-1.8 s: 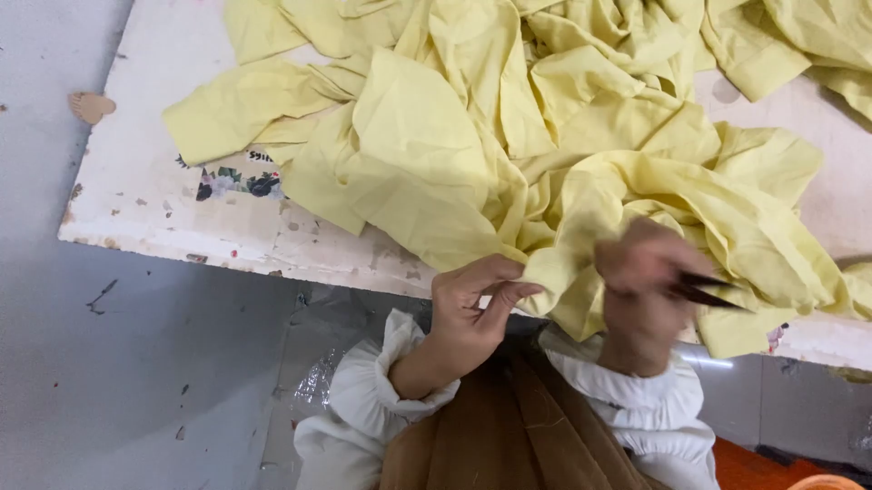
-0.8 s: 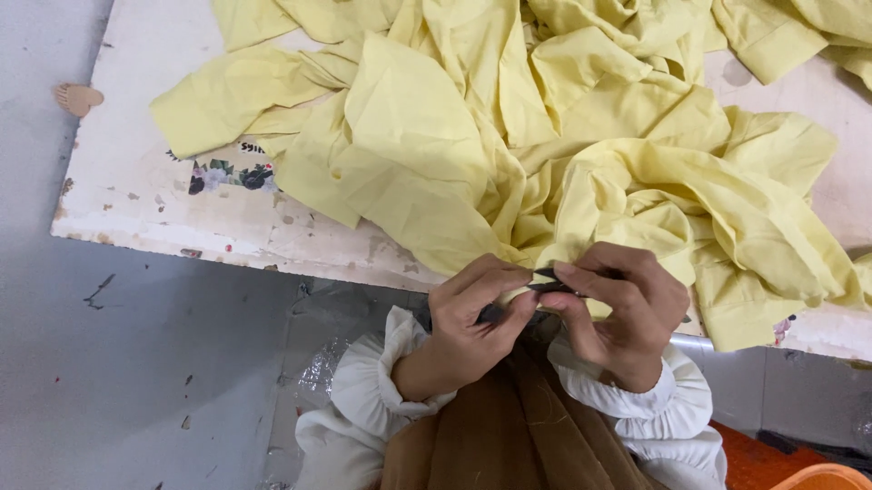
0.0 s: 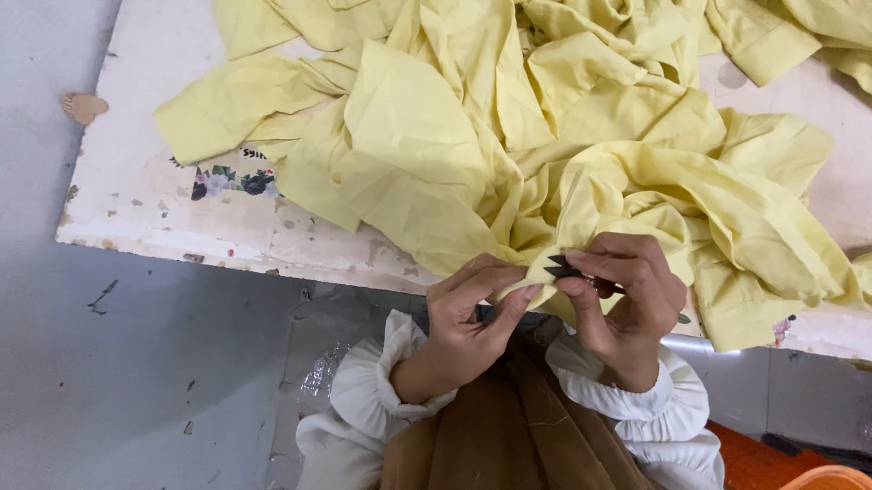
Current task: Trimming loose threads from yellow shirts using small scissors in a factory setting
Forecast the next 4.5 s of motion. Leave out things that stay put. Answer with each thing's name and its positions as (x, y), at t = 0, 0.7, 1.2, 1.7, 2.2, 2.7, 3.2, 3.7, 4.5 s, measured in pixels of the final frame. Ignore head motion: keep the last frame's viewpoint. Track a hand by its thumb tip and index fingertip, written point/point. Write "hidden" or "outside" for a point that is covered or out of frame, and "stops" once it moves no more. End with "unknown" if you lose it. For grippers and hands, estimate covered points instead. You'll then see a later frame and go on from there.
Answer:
yellow shirt: (542, 191) (541, 188) (545, 192) (546, 191) (536, 207) (533, 200) (539, 198) stops
small dark thread scissors: (583, 275) (608, 314) (603, 302) (618, 298) (685, 281) (561, 312) (583, 285) (668, 309) (581, 290)
left hand: (534, 284)/(533, 277) (536, 278)/(535, 277) (533, 276)/(547, 276) (519, 272)/(524, 279) (407, 233)/(421, 232) (499, 276)/(459, 307) (512, 281)/(482, 314) (507, 292)/(473, 305) (497, 285)/(483, 295)
right hand: (561, 272)/(573, 254) (574, 293)/(577, 303) (542, 263)/(553, 270) (575, 298)/(573, 293) (641, 259)/(640, 283) (509, 274)/(523, 252) (550, 240)/(534, 272) (616, 251)/(612, 245) (562, 298)/(578, 276)

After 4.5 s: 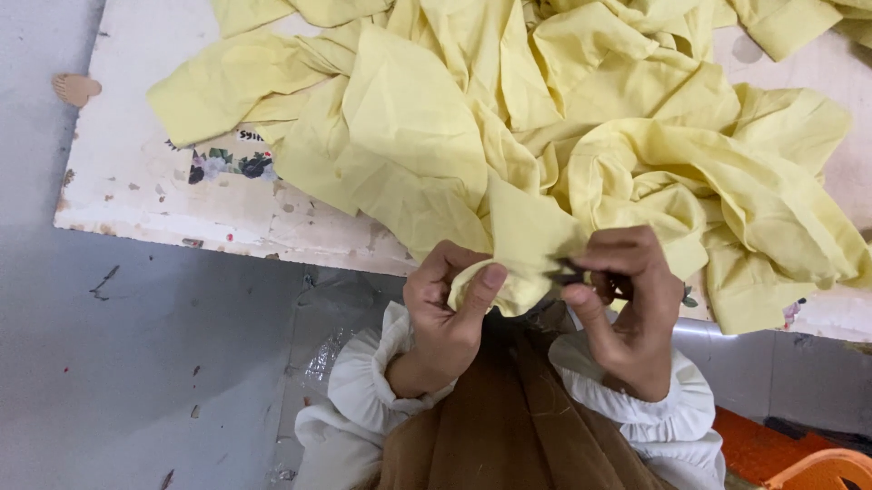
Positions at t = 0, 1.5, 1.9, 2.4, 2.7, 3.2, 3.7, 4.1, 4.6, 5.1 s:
yellow shirt: (542, 174) (544, 174) (538, 176) (502, 178) (536, 185) (518, 176) (506, 190) (523, 197) stops
small dark thread scissors: (586, 275) (597, 275) (606, 277) (615, 260) (594, 252) (560, 240) (578, 296) (602, 274) (598, 281) (619, 276)
left hand: (499, 270)/(484, 280) (507, 272)/(501, 279) (509, 265)/(504, 271) (313, 165)/(339, 174) (279, 160)/(302, 159) (388, 156)/(375, 152) (517, 274)/(520, 270) (539, 279)/(553, 260) (544, 288)/(544, 275) (544, 290)/(545, 283)
right hand: (566, 283)/(583, 261) (562, 285)/(577, 246) (554, 284)/(568, 251) (587, 247)/(604, 225) (835, 289)/(835, 293) (532, 241)/(534, 192) (573, 248)/(555, 258) (565, 231)/(559, 251) (575, 291)/(587, 269) (603, 284)/(613, 263)

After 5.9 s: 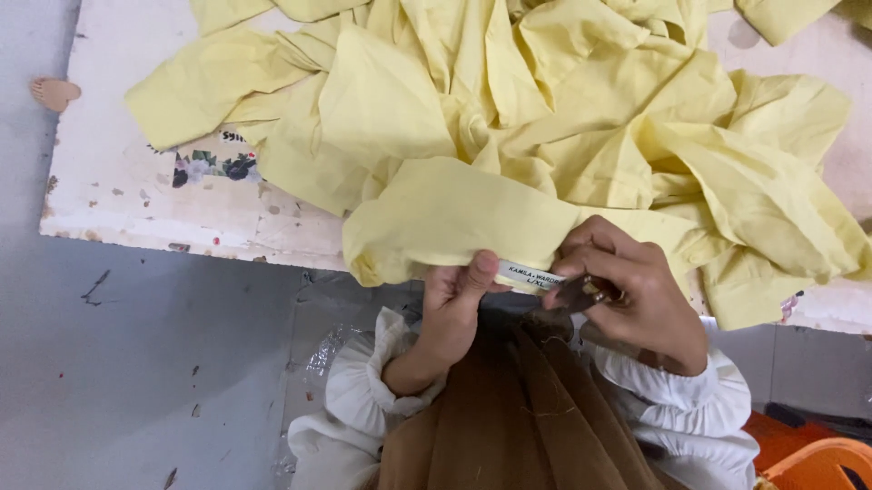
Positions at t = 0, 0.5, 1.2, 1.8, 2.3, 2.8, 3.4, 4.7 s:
small dark thread scissors: (583, 293) (613, 291) (586, 290) (571, 296) (694, 262) (703, 342) (659, 296) (594, 282)
left hand: (488, 260)/(497, 246) (505, 266)/(499, 229) (532, 274)/(526, 265) (528, 271)/(523, 285) (525, 279)/(511, 238) (496, 254)/(511, 238) (530, 267)/(513, 228) (541, 292)/(511, 238)
right hand: (588, 288)/(551, 272) (565, 302)/(571, 306) (549, 293)/(570, 277) (541, 302)/(550, 292) (627, 236)/(613, 259) (668, 332)/(656, 320) (612, 326)/(623, 277) (547, 277)/(570, 249)

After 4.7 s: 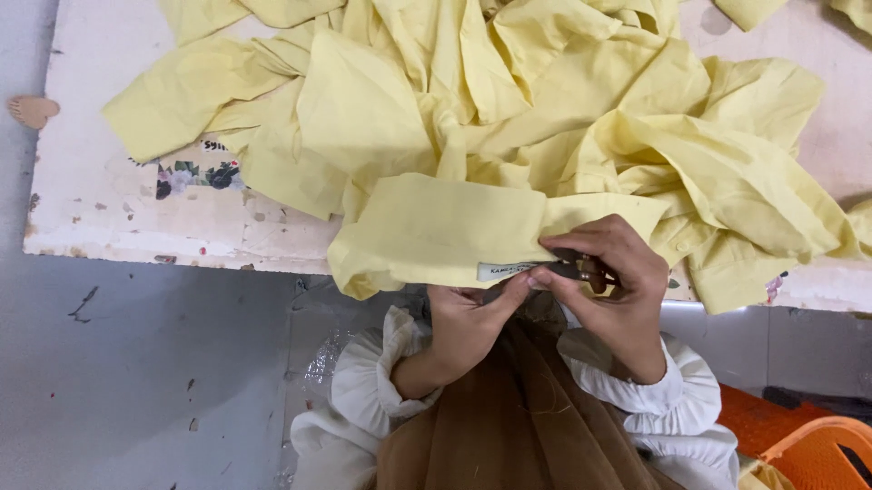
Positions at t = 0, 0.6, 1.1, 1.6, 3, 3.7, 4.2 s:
small dark thread scissors: (575, 269) (634, 250) (587, 274) (713, 365) (709, 360) (620, 284) (610, 286)
left hand: (527, 284)/(495, 232) (522, 279)/(490, 224) (527, 282)/(496, 225) (489, 245)/(482, 211) (499, 251)/(509, 221) (520, 274)/(521, 238) (537, 287)/(529, 236)
right hand: (529, 268)/(550, 238) (658, 247)/(619, 242) (566, 275)/(567, 261) (682, 271)/(680, 284) (655, 336)/(640, 318) (597, 296)/(625, 258) (584, 283)/(583, 275)

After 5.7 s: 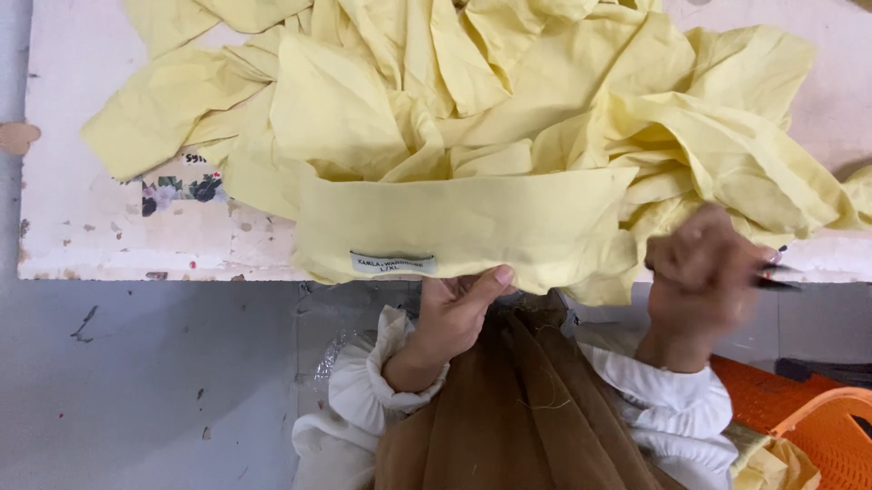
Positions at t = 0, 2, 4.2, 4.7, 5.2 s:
yellow shirt: (484, 174) (484, 171) outside (464, 45) (446, 105)
small dark thread scissors: (768, 276) (656, 275) (625, 128) hidden hidden
left hand: (504, 272)/(503, 255) (462, 244)/(478, 206) unknown
right hand: (735, 245)/(700, 265) (634, 279)/(631, 265) (566, 141)/(592, 123) unknown

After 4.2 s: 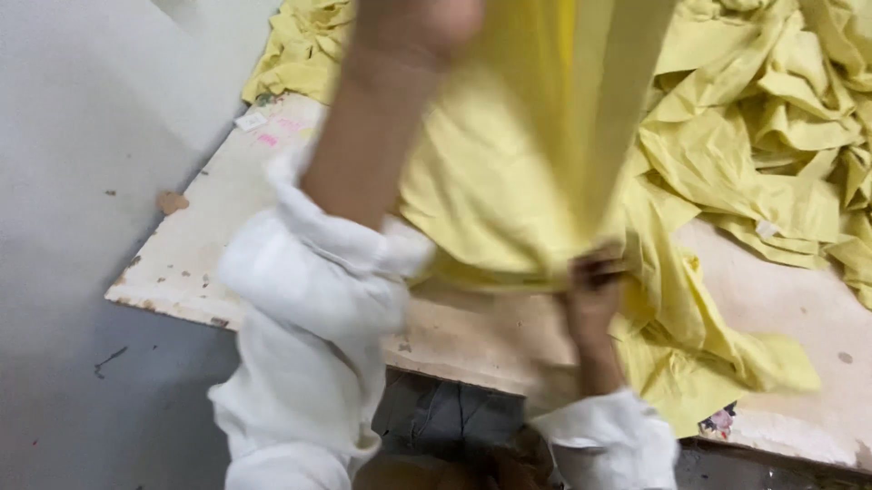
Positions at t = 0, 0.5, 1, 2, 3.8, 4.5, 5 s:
yellow shirt: (531, 170) (510, 206) (491, 238) (512, 290) hidden (488, 306) (497, 304)

